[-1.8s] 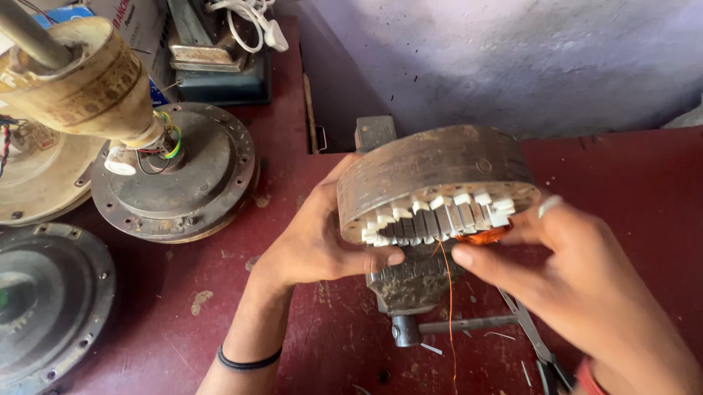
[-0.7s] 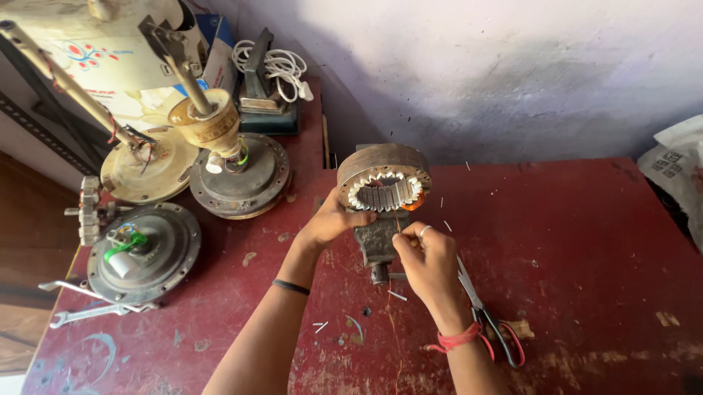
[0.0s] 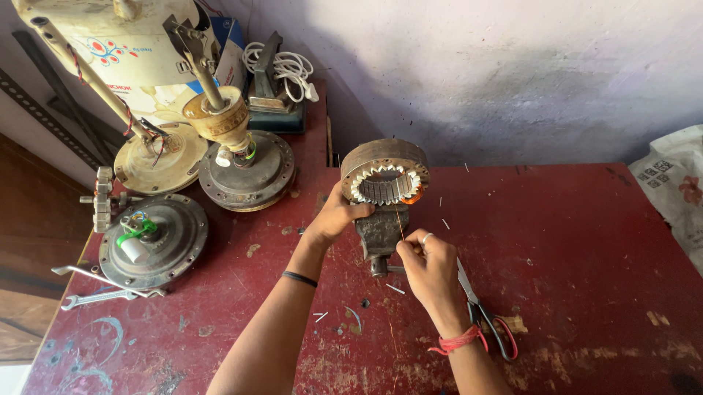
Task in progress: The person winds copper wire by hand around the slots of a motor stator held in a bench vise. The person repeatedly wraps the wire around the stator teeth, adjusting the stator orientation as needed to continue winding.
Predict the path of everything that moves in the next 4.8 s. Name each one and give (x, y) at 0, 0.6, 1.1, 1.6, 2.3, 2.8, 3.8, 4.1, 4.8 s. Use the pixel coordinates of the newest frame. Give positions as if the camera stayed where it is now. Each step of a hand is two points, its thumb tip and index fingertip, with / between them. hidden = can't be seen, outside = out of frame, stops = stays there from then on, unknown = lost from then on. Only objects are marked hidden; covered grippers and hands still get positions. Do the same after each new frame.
thin copper wire: (402, 238) (391, 239) (397, 234) (400, 233) (389, 223) (383, 218) (402, 252) (398, 243) (406, 243)
left hand: (372, 209)/(377, 178) (372, 211)/(376, 177) (337, 184)/(369, 161) (375, 172)/(365, 180) (376, 179)/(375, 178) (379, 174)/(382, 170) (377, 212)/(370, 173) stops
right hand: (403, 243)/(402, 253) (391, 232)/(390, 242) (396, 235)/(394, 245) (398, 226)/(395, 238) (382, 227)/(390, 211) (378, 221)/(379, 207) (427, 203)/(456, 157) (400, 204)/(405, 159) (398, 201)/(395, 177)

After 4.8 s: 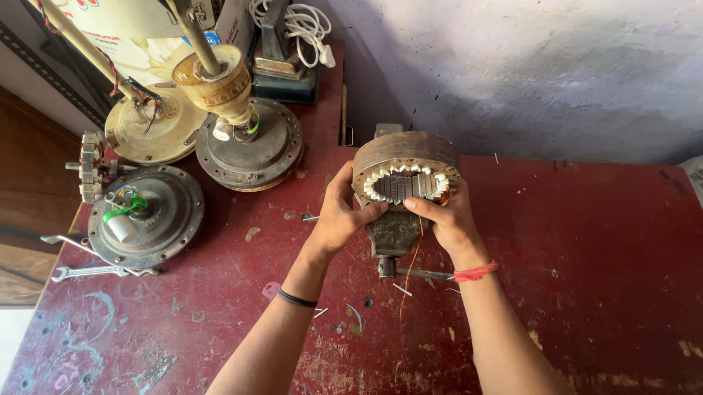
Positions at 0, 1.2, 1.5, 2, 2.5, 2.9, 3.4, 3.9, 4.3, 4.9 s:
thin copper wire: (416, 248) (384, 209) (380, 207) (379, 207) (378, 208) (379, 214) (406, 208) (412, 235) stops
left hand: (388, 208)/(380, 166) (360, 151)/(379, 143) (391, 157)/(392, 155) (402, 161)/(409, 154) (392, 161)/(395, 164) (349, 211)/(382, 177) (395, 209)/(392, 167) (397, 209)/(392, 161) (402, 210)/(391, 156) (404, 210)/(389, 157)
right hand: (412, 202)/(411, 172) (380, 213)/(386, 206) (377, 211)/(383, 207) (375, 212)/(380, 209) (374, 214)/(377, 209) (374, 222)/(379, 207) (404, 213)/(413, 209) (442, 203)/(428, 161) (451, 214)/(422, 190) (452, 216)/(429, 189)

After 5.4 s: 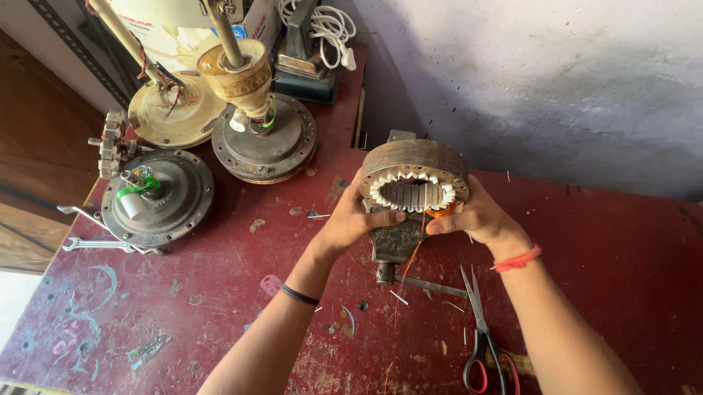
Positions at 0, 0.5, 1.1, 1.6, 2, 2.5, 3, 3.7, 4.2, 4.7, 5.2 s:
thin copper wire: (416, 247) (416, 247) (416, 247) (411, 244) (402, 229) (412, 235) (418, 254) (405, 233) (397, 218) (414, 227) (416, 232)
left hand: (404, 220)/(390, 163) (401, 218)/(389, 159) (403, 219)/(371, 167) (417, 270)/(404, 274) (391, 236)/(400, 248) (409, 231)/(410, 257) (418, 260)/(412, 295) (402, 248)/(397, 218) (400, 219)/(385, 225) (398, 218)/(385, 152) (394, 223)/(388, 166)
right hand: (429, 230)/(413, 182) (463, 224)/(439, 199) (453, 223)/(423, 180) (459, 217)/(423, 167) (456, 213)/(424, 164) (452, 211)/(420, 166) (444, 219)/(415, 167) (448, 212)/(421, 162) (465, 205)/(425, 159) (469, 188)/(419, 156) (418, 217)/(425, 177)

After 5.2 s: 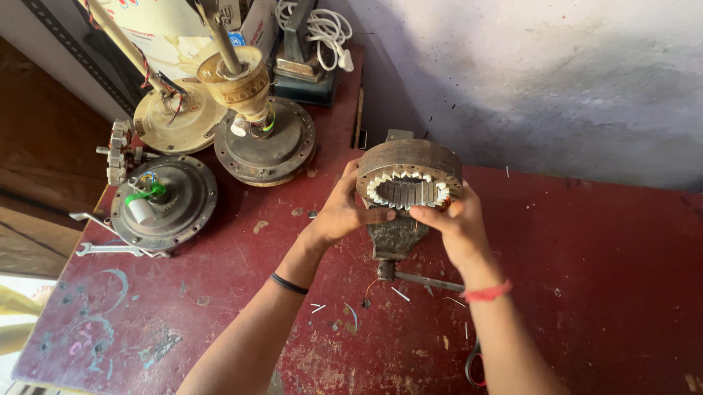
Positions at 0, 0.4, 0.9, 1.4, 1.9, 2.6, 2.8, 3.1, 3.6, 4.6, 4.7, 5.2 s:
thin copper wire: (415, 228) (416, 225) (414, 229) (408, 234) (408, 213) (415, 217) (414, 216) (412, 215) (418, 218) (393, 216) (394, 217) (413, 216)
left hand: (394, 220)/(387, 164) (393, 217)/(387, 165) (394, 221)/(397, 165) (395, 221)/(400, 172) (385, 219)/(395, 168) (360, 200)/(396, 166) (389, 159)/(401, 161) (397, 183)/(383, 179) (402, 181)/(394, 183) (379, 232)/(390, 171) (393, 222)/(397, 173) (390, 219)/(395, 171)
right hand: (416, 213)/(423, 173) (413, 230)/(419, 231) (413, 234)/(415, 235) (404, 243)/(408, 244) (405, 215)/(416, 223) (408, 219)/(416, 219) (408, 218)/(416, 219) (408, 217)/(417, 219) (414, 219)/(420, 225) (393, 221)/(398, 213) (396, 222)/(400, 213) (411, 219)/(419, 214)

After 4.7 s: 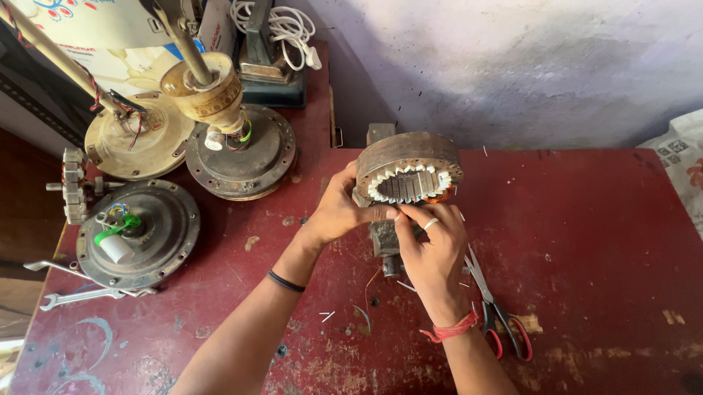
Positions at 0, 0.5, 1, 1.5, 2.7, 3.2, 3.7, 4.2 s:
thin copper wire: (398, 211) (416, 204) (410, 201) (410, 199) (423, 220) (421, 223) (418, 224) (409, 252)
left hand: (397, 216)/(392, 166) (392, 213)/(389, 165) (386, 217)/(384, 147) (391, 214)/(388, 164) (396, 214)/(390, 152) (392, 216)/(393, 165) (394, 215)/(394, 171) (390, 208)/(390, 166)
right hand: (400, 215)/(403, 206) (415, 210)/(422, 204) (412, 207)/(418, 201) (412, 204)/(418, 198) (424, 224)/(428, 218) (422, 229)/(425, 224) (416, 228)/(422, 225) (407, 207)/(419, 177)

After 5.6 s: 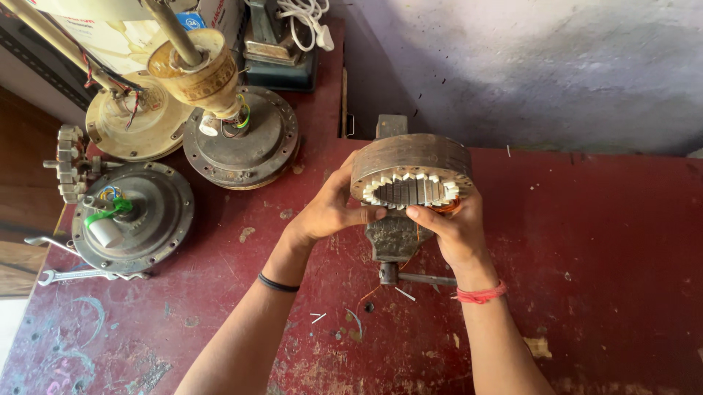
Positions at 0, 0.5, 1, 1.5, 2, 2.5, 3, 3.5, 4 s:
left hand: (384, 218)/(395, 159) (385, 217)/(387, 156) (393, 154)/(380, 168) (369, 148)/(362, 146) (364, 144)/(362, 143) (377, 160)/(367, 158) (376, 162)/(370, 168) (383, 170)/(387, 161) (382, 221)/(383, 159)

